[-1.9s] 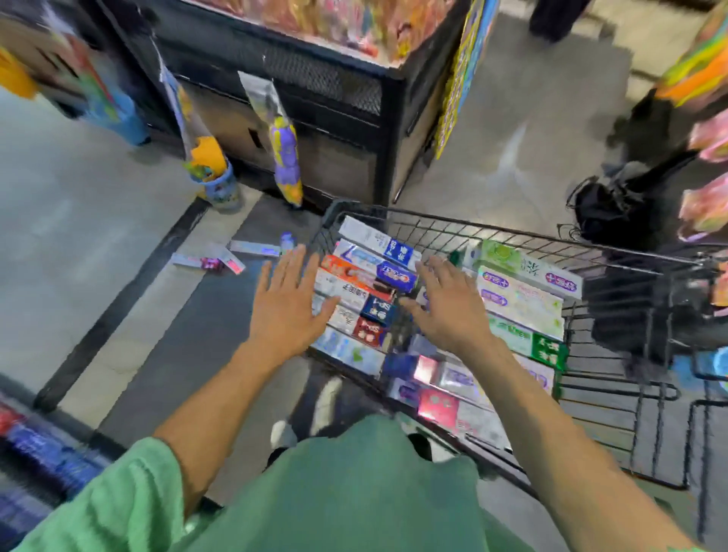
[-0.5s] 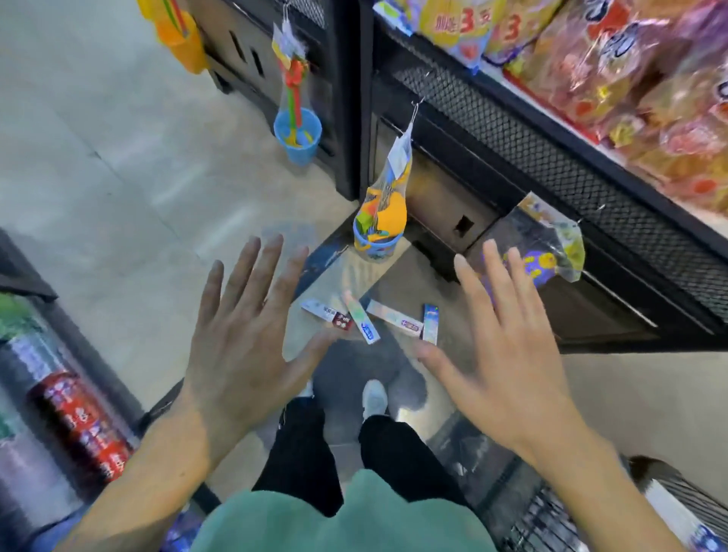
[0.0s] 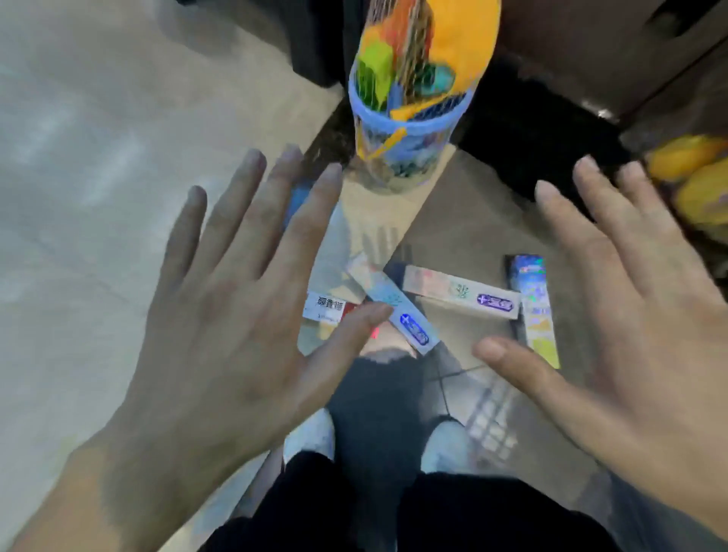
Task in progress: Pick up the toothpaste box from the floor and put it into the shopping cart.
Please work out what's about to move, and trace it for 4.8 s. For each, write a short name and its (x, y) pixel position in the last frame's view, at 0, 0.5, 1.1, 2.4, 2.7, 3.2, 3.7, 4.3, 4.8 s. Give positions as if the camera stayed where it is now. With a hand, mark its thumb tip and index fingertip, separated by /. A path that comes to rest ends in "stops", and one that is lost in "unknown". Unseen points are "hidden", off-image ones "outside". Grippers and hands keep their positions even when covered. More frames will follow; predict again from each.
right hand: (482, 336)/(537, 206) (390, 324)/(418, 282) (384, 330)/(403, 296) unknown

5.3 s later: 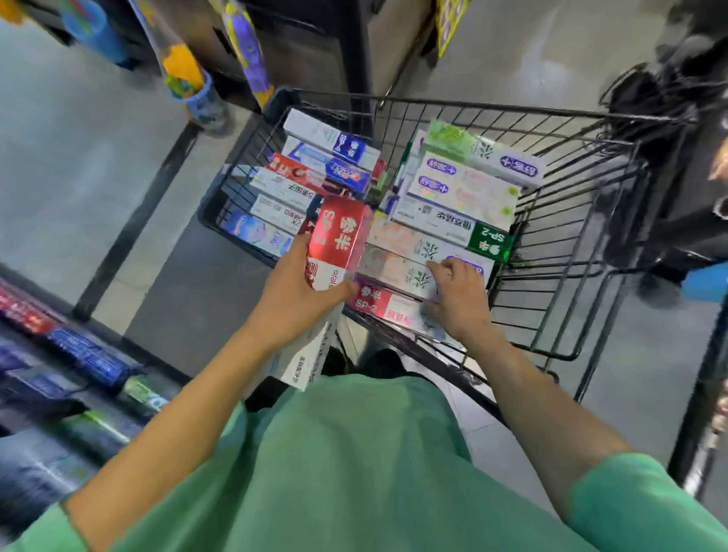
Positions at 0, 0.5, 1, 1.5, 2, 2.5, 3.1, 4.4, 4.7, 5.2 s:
red and white SP-2 toothpaste box: (322, 290) (380, 300) (401, 314) stops
pink and white tea toothpaste box: (244, 170) (244, 170) (244, 170) (244, 170) (244, 170) (244, 170) (244, 170) (233, 160) (184, 110) (138, 39)
blue and yellow Crest toothpaste box: (277, 174) (277, 174) (277, 174) (277, 174) (277, 174) (277, 174) (277, 174) (270, 167) (227, 121) (154, 105)
left hand: (355, 285)/(332, 246) (388, 320)/(419, 279) (411, 329)/(432, 301) (357, 268)/(356, 233) (186, 208)/(179, 166) outside (59, 40)/(54, 10) (229, 165)/(228, 157) (176, 113)/(180, 103) (108, 39)/(145, 33)
right hand: (426, 310)/(433, 269) (445, 291)/(447, 253) (445, 295)/(446, 258) (432, 287)/(431, 262) (270, 210)/(294, 184) (65, 113)/(104, 85) (107, 29)/(146, 17) (264, 175)/(277, 169) (218, 134)/(234, 124) (144, 110)/(165, 114)

